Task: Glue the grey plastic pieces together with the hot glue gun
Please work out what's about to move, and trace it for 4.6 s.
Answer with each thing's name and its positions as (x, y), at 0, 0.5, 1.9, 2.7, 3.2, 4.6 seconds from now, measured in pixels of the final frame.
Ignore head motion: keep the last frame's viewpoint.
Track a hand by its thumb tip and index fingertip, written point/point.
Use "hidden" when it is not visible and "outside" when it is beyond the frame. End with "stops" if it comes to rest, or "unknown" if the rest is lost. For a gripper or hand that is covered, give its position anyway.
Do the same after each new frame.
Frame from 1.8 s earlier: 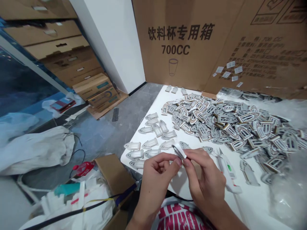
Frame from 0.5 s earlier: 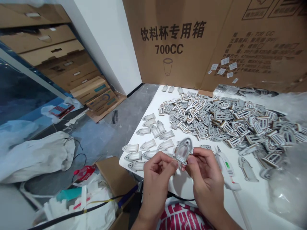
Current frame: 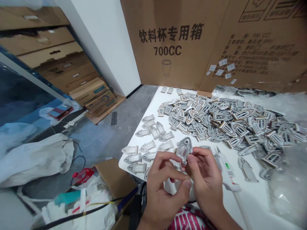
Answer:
grey arched plastic window piece: (184, 150) (182, 152) (178, 158) (178, 157) (182, 155) (182, 95)
left hand: (188, 177)/(189, 184) (166, 158)/(166, 174) (173, 152)/(173, 154) (172, 153)/(173, 158) (157, 153)/(157, 161) (111, 154)/(115, 172)
right hand: (190, 156)/(191, 153) (190, 154)/(188, 154) (181, 163)/(179, 158) (182, 162)/(181, 159) (185, 157)/(184, 157) (187, 98)/(185, 95)

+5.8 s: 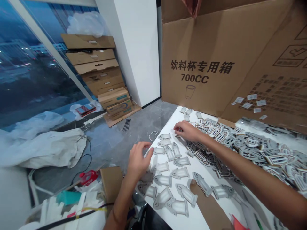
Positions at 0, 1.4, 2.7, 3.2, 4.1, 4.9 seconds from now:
grey arched plastic window piece: (165, 136) (173, 140) (172, 142) (174, 138) (175, 139) (172, 137)
left hand: (151, 149)/(151, 147) (161, 137)/(162, 128) (165, 138)/(167, 140) (132, 134)/(134, 138) (82, 162)/(95, 164) (169, 138)/(167, 141)
right hand: (174, 132)/(175, 130) (186, 146)/(174, 136) (172, 141)/(176, 145) (176, 135)/(179, 141) (180, 141)/(182, 146) (178, 146)/(176, 145)

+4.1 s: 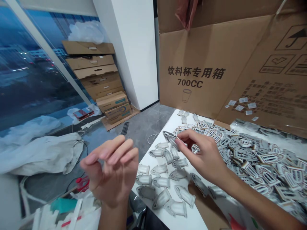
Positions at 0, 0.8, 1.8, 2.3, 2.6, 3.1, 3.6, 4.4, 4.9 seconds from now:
grey arched plastic window piece: (172, 139) (168, 138) (177, 142) (178, 144) (179, 143) (180, 142) (183, 128) (176, 120) (177, 121)
left hand: (88, 158)/(99, 161) (167, 138)/(165, 141) (165, 141)/(166, 144) (166, 147)/(172, 143) (169, 148)/(177, 143) (165, 142)/(169, 141) (94, 145)/(93, 156) (113, 169)/(110, 165) (97, 174)/(102, 161)
right hand: (177, 141)/(178, 146) (175, 146)/(173, 145) (181, 146)/(181, 149) (181, 148)/(180, 152) (180, 145)/(180, 151) (181, 143)/(180, 147) (184, 127)/(184, 131) (173, 122)/(176, 118) (162, 150)/(162, 146)

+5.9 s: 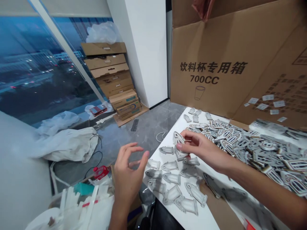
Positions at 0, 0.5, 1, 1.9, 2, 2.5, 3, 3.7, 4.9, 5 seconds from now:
grey arched plastic window piece: (180, 146) (186, 157) (187, 159) (191, 155) (189, 155) (186, 160) (186, 160) (184, 160) (187, 158) (189, 158)
left hand: (146, 153)/(144, 153) (181, 158)/(183, 158) (177, 157)/(179, 160) (149, 155)/(147, 157) (156, 158)/(154, 161) (173, 173)/(183, 170) (174, 173)/(180, 171) (178, 163)/(179, 169) (179, 160)/(180, 163) (176, 161)/(178, 165)
right hand: (175, 147)/(183, 145) (181, 164)/(185, 160) (181, 168)/(187, 164) (189, 155)/(193, 158) (187, 156)/(192, 159) (185, 164)/(187, 164) (185, 159)/(184, 162) (182, 166)/(184, 163) (184, 162)/(188, 160) (186, 162)/(190, 159)

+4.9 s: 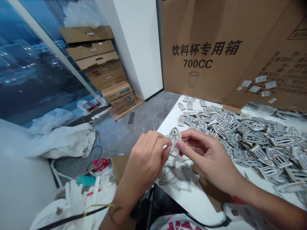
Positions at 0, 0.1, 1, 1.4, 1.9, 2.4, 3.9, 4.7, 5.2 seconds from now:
grey arched plastic window piece: (175, 142) (176, 142) (182, 137) (183, 138) (189, 152) (191, 151) (173, 151) (170, 149) (166, 145)
left hand: (168, 146)/(170, 149) (166, 147)/(167, 150) (98, 142)/(104, 158) (159, 154)/(158, 152) (189, 162)/(175, 142) (197, 167)/(182, 149) (170, 156)/(173, 156) (167, 151)/(168, 155) (165, 151)/(165, 152)
right hand: (172, 147)/(177, 144) (174, 146)/(178, 143) (185, 137)/(186, 142) (183, 135)/(175, 133) (179, 153)/(172, 140) (181, 153)/(171, 144) (178, 146)/(177, 143) (174, 146)/(174, 142) (168, 144)/(169, 140)

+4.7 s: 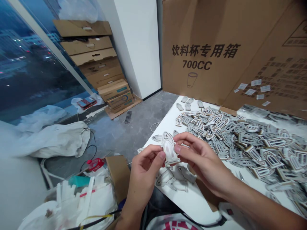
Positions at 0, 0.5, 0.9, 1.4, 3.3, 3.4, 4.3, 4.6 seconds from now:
grey arched plastic window piece: (169, 149) (165, 146) (178, 113) (172, 114) (175, 114) stops
left hand: (166, 151)/(167, 155) (163, 151)/(164, 152) (163, 169)/(164, 171) (156, 167)/(156, 170) (164, 170)/(162, 169) (164, 170)/(162, 170) (157, 162)/(155, 159) (154, 160)/(158, 159)
right hand: (173, 146)/(174, 142) (167, 144)/(168, 140) (176, 110)/(178, 109) (171, 115)/(173, 112) (191, 122)/(191, 116) (191, 122)/(191, 116) (173, 132)/(174, 129) (173, 134)/(176, 129)

